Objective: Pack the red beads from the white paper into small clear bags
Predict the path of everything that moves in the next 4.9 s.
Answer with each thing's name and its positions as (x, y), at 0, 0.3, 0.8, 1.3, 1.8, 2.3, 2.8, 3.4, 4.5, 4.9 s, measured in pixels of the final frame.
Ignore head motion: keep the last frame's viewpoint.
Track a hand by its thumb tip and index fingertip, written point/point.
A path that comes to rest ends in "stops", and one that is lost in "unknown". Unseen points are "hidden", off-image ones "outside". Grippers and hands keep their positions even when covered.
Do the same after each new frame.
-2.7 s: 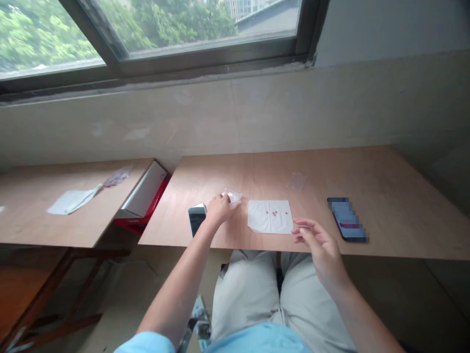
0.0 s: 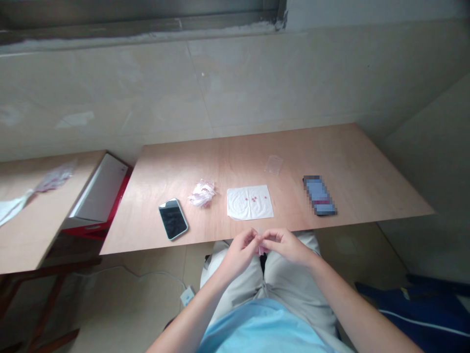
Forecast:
small clear zip bag: (260, 245) (260, 244) (260, 242) (261, 240) (260, 237) (258, 236) (257, 234) (234, 206) (226, 181) (216, 175)
left hand: (263, 236)/(261, 246) (259, 244)/(257, 252) (254, 242)/(255, 250) (268, 250)/(264, 223) (267, 242)/(264, 228) (260, 233)/(266, 229) (262, 233)/(265, 241) (240, 209)/(239, 200) (234, 183)/(233, 177) (210, 165)/(223, 166)
right hand: (261, 244)/(260, 249) (261, 245)/(262, 250) (265, 241)/(265, 242) (264, 237)/(261, 238) (270, 235)/(263, 241) (265, 238)/(264, 243) (267, 239)/(266, 243) (264, 199)/(260, 191) (256, 176)/(248, 165) (233, 169)/(231, 173)

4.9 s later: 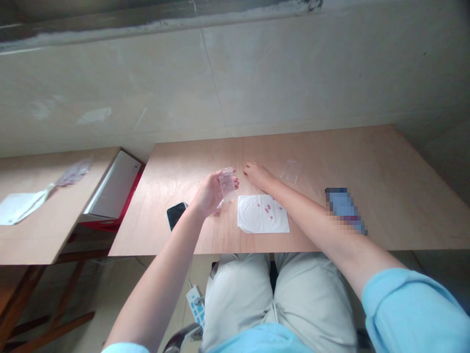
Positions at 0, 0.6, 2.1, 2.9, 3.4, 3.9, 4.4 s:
small clear zip bag: (228, 182) (247, 204) (286, 175) stops
small clear zip bag: hidden hidden hidden (214, 200) (227, 206) (275, 251) (280, 259)
small red bead: (245, 173) (255, 201) hidden hidden hidden hidden hidden
left hand: (222, 172)/(236, 172) (251, 213)/(251, 204) (268, 165)/(263, 161) (222, 209)/(212, 195) (232, 213)/(228, 200) (279, 266)/(277, 238) (270, 257)/(266, 265)
right hand: (246, 173)/(243, 177) (261, 203)/(256, 203) (278, 192)/(270, 191) (295, 202)/(287, 203) (296, 237)/(290, 236) (289, 250)/(284, 253) (282, 261)/(283, 265)

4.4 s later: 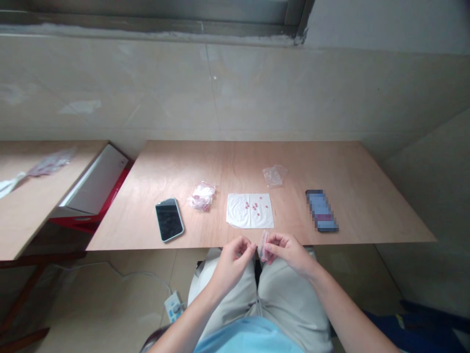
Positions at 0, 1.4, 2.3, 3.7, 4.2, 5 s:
small clear zip bag: (264, 246) (258, 254) (258, 253) (259, 253) (258, 252) (262, 256)
left hand: (255, 244)/(252, 253) (258, 251)/(260, 265) (261, 254)/(260, 268) (262, 252)/(260, 265) (262, 256)/(259, 265) (262, 251)/(263, 259)
right hand: (265, 247)/(266, 252) (260, 256)/(263, 264) (260, 260)/(265, 263) (260, 258)/(264, 261) (261, 259)/(262, 257) (264, 253)/(260, 252)

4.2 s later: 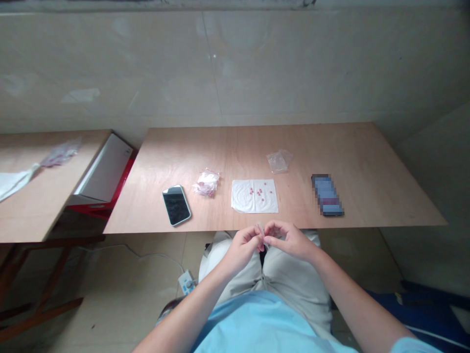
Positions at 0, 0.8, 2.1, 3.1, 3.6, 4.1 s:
small clear zip bag: (261, 233) (266, 237) (264, 229) (261, 202) (260, 213) (259, 212)
left hand: (266, 237)/(262, 245) (266, 232)/(267, 240) (264, 231)/(264, 237) (259, 202)/(259, 210) (257, 214)/(258, 220) (252, 211)/(251, 218)
right hand: (265, 240)/(266, 238) (268, 235)/(264, 233) (264, 237)/(264, 240) (264, 203)/(263, 209) (262, 213)/(262, 219) (263, 213)/(263, 217)

